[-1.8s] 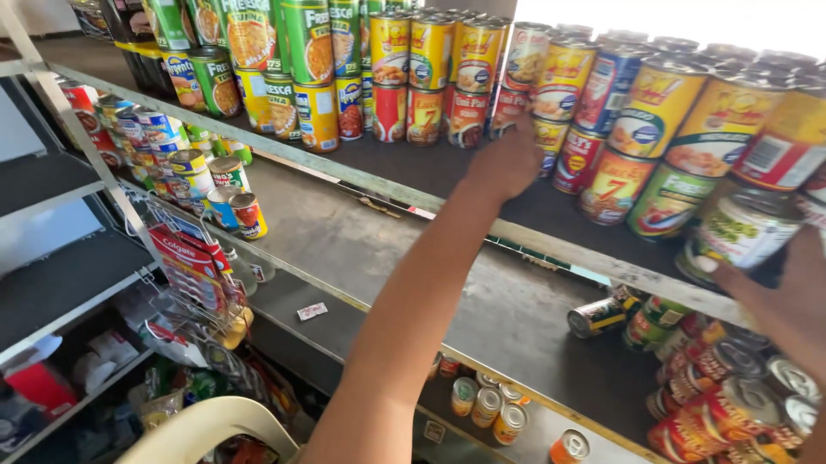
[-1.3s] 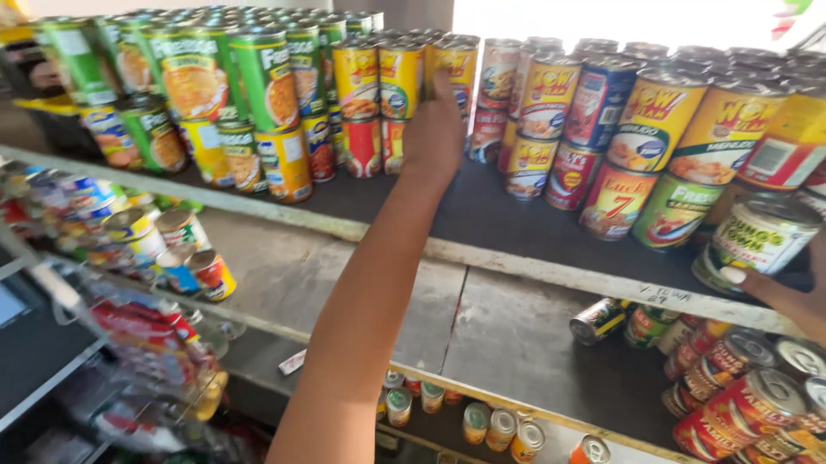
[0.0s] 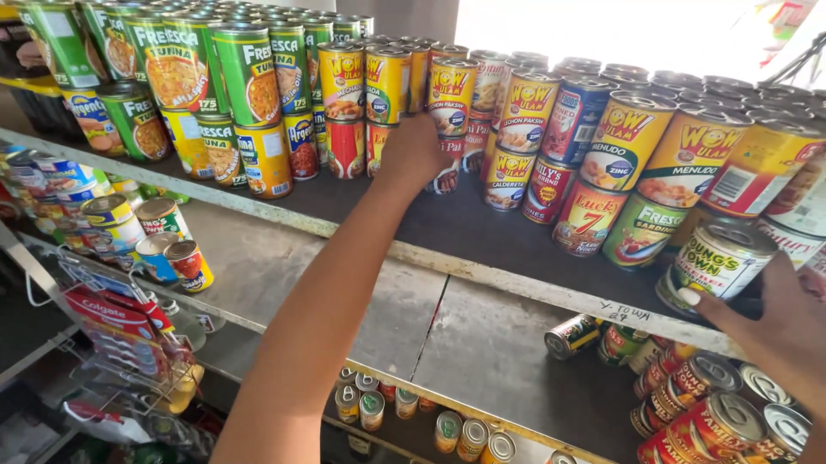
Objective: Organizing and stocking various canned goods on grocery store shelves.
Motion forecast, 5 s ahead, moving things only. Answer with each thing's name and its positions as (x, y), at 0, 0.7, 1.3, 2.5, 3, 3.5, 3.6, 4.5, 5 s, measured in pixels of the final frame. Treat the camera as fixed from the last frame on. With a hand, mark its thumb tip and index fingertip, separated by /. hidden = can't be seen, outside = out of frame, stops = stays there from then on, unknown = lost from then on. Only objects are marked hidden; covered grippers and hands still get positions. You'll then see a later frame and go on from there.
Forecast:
white and green Young's Town mackerel can: (714, 267) (703, 262) (702, 262) (495, 213) (492, 216) (494, 218) (493, 221) (495, 221) (560, 176)
yellow Wow Ulam afritada can: (386, 86) (386, 86) (386, 86) (393, 74) (413, 164) (519, 134) (510, 135) (534, 130) (470, 187)
red Uni-Pak squid can: (445, 165) (465, 155) (469, 156) (462, 154) stops
yellow Wow Ulam lechon paksiw can: (450, 98) (474, 92) stops
left hand: (452, 160)/(435, 130) (465, 161)/(453, 126) (458, 131)/(443, 105) (408, 102)/(380, 60) (440, 166)/(370, 104) (534, 156)/(485, 53) (529, 163)/(486, 73) (536, 172)/(505, 110) (484, 209)/(462, 157)
right hand: (700, 303)/(741, 264) (688, 296)/(746, 270) (688, 297)/(740, 273) (491, 243)/(517, 181) (488, 251)/(501, 211) (491, 248)/(504, 213) (491, 250)/(502, 216) (491, 246)/(511, 219) (543, 201)/(555, 168)

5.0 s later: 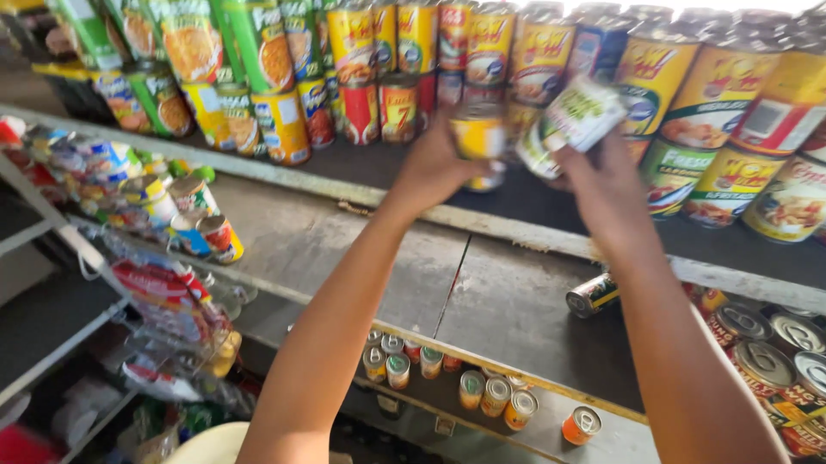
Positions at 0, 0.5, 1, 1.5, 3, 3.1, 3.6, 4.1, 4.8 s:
white and green Young's Town mackerel can: (572, 125) (564, 86) (534, 78) (530, 79) (534, 165) (536, 164) (535, 178) stops
yellow Wow Ulam afritada can: (479, 144) (505, 163) (498, 168) (489, 169) (486, 143) stops
red and yellow Lucky 7 carne norte can: (398, 108) (398, 108) (398, 108) (398, 108) (410, 89) (421, 89) (557, 84) (558, 92) (558, 83)
left hand: (494, 166)/(470, 115) (508, 195)/(504, 130) (510, 197)/(504, 132) (508, 197)/(507, 138) (421, 105)/(392, 59) (431, 82)/(399, 52) (572, 79)/(517, 9) (563, 149)/(525, 27) (560, 123)/(522, 54)
right hand: (554, 152)/(567, 117) (549, 119)/(574, 72) (526, 111)/(534, 87) (511, 137)/(531, 89) (519, 210)/(531, 153) (521, 208)/(536, 156) (520, 212)/(538, 159) (514, 204)/(538, 178) (524, 199)/(544, 151)

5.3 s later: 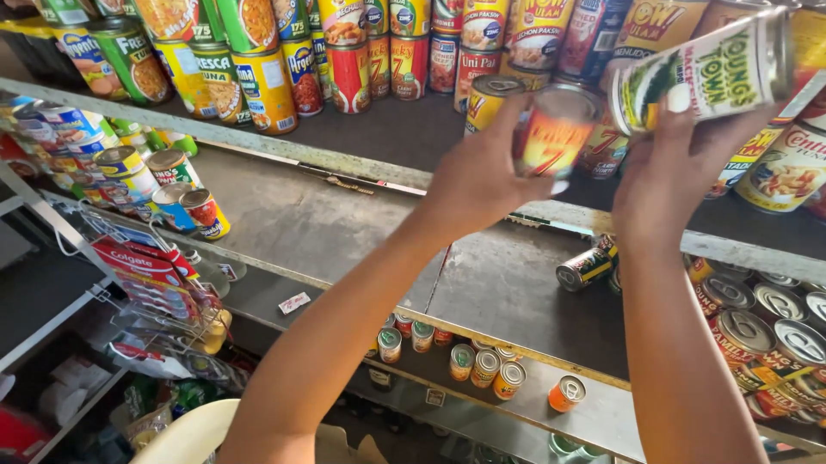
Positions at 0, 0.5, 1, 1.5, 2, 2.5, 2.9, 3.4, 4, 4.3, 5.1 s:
white and green Young's Town mackerel can: (698, 75) (586, 57) (583, 61) (559, 144) (550, 159) (545, 159) (544, 152) (557, 126) (560, 123) (552, 132) (552, 132)
yellow Wow Ulam afritada can: (490, 106) (490, 106) (490, 106) (490, 106) (490, 106) (490, 106) (490, 106) (490, 106) (490, 106) (491, 99) (494, 81)
red and yellow Lucky 7 carne norte can: (555, 135) (551, 151) (544, 156) (521, 17) (584, 52) (573, 60) (571, 61) (570, 48) (578, 42) stops
left hand: (558, 183)/(532, 102) (554, 190)/(527, 119) (551, 192)/(523, 120) (554, 70)/outside (586, 103)/(545, 34) (558, 130)/(536, 74) (545, 158)/(518, 133) (546, 132)/(529, 119) (532, 127)/(530, 113) (541, 104)/(523, 51) (512, 105)/(465, 37)
right hand: (670, 99)/(752, 72) (578, 71)/(608, 26) (552, 113)/(616, 32) (550, 181)/(589, 93) (537, 179)/(552, 137) (533, 177)/(550, 145) (537, 168)/(598, 132) (543, 167)/(567, 144) (562, 157)/(575, 138) (584, 147)/(601, 132) (654, 122)/(678, 101)

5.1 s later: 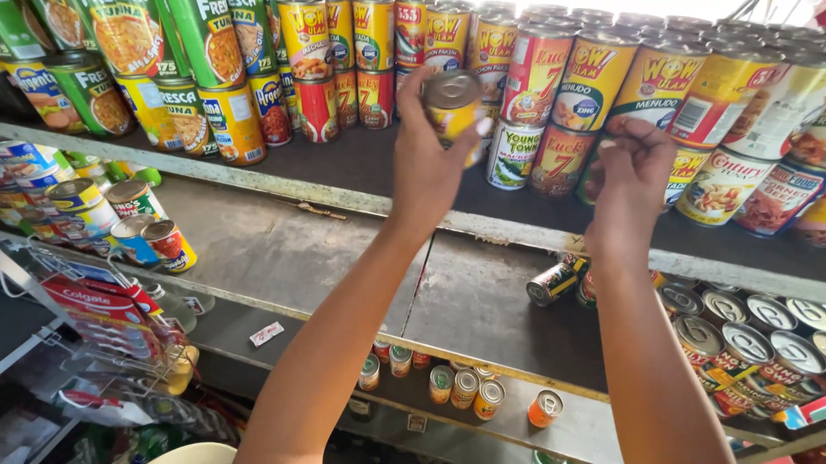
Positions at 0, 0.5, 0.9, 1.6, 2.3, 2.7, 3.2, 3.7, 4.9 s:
yellow Wow Ulam afritada can: (456, 113) (517, 172) (512, 172) (510, 176) (516, 184) (517, 182) (605, 123) (536, 92) (581, 102)
yellow Wow Ulam mechado can: (307, 40) (307, 40) (321, 26) (500, 71) (543, 93) (464, 48) (506, 180) (507, 181) (548, 190)
left hand: (478, 132)/(431, 69) (537, 177)/(503, 130) (330, 43)/outside (496, 63)/outside (544, 133)/(537, 41) (490, 109)/(451, 15) (504, 205)/(493, 146) (508, 195)/(492, 135) (542, 195)/(531, 168)
right hand: (609, 147)/(628, 128) (527, 174)/(546, 140) (515, 181)/(540, 135) (505, 194)/(536, 140) (508, 196)/(527, 161) (510, 200)/(529, 146) (599, 137)/(660, 101) (535, 105)/(567, 65) (558, 181)/(567, 153)

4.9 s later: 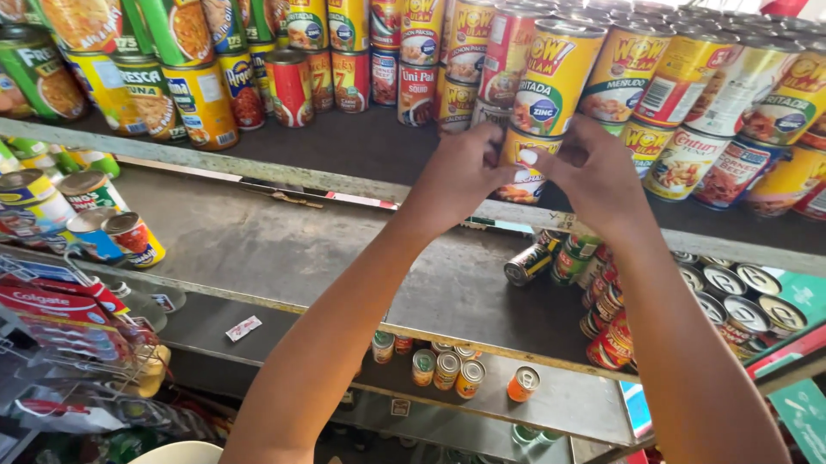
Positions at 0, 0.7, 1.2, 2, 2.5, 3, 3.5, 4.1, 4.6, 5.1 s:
yellow Wow Ulam afritada can: (555, 77) (761, 107) outside outside outside hidden hidden hidden hidden hidden
yellow Wow Ulam mechado can: (525, 166) (700, 195) outside outside outside hidden hidden hidden hidden hidden
yellow Wow Ulam can: (348, 23) (348, 23) (348, 23) (348, 23) (348, 23) (348, 23) (339, 4) (386, 44) (428, 117) (432, 119)
left hand: (519, 172)/(508, 146) (697, 200)/(672, 162) outside outside outside (399, 38)/(392, 9) (329, 29)/outside (395, 20)/outside (378, 63)/(365, 15) (353, 68)/(353, 37)
right hand: (534, 157)/(542, 130) (712, 186)/(746, 154) outside outside outside (490, 135)/(485, 98) (409, 111)/(400, 89) (420, 80)/(468, 3) (413, 116)/(451, 27) (420, 130)/(446, 45)

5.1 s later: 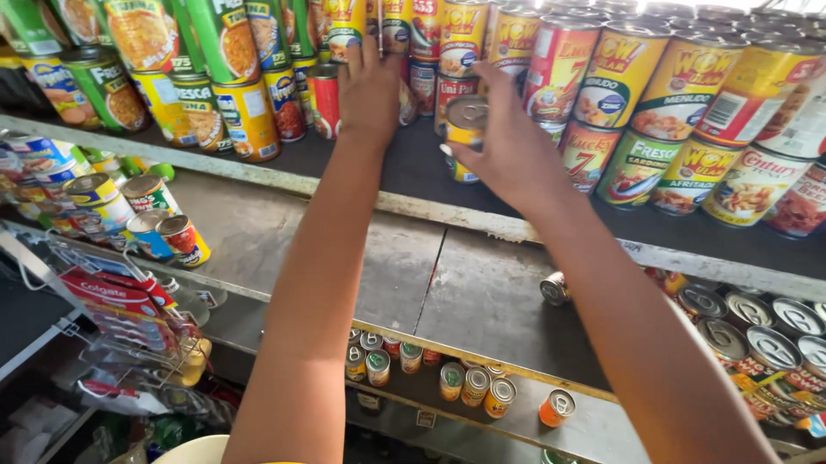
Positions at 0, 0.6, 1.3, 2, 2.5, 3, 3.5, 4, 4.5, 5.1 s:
yellow Wow Ulam can: (466, 138) (549, 172) (531, 183) (528, 181) (529, 179) (606, 133) (573, 85) (570, 84) (571, 84) (805, 122)
red Lucky 7 can: (404, 98) (412, 100) (593, 91) (570, 86) (546, 84) (536, 166) (529, 180) (529, 180) (536, 177) (750, 218)
left hand: (391, 85)/(392, 55) (403, 92)/(385, 47) (613, 97)/(576, 21) (574, 123)/(552, 79) (551, 125)/(523, 88) (539, 188)/(519, 127) (532, 163)/(530, 120) (525, 149)/(530, 126) (524, 157)/(530, 117) (751, 214)/(724, 178)
right hand: (453, 150)/(483, 68) (563, 187)/(590, 114) (541, 207)/(566, 185) (540, 208)/(569, 172) (539, 208)/(565, 160) (598, 152)/(645, 116) (558, 107)/(592, 79) (541, 112)/(574, 80) (531, 191)/(555, 147) (730, 235)/(779, 199)

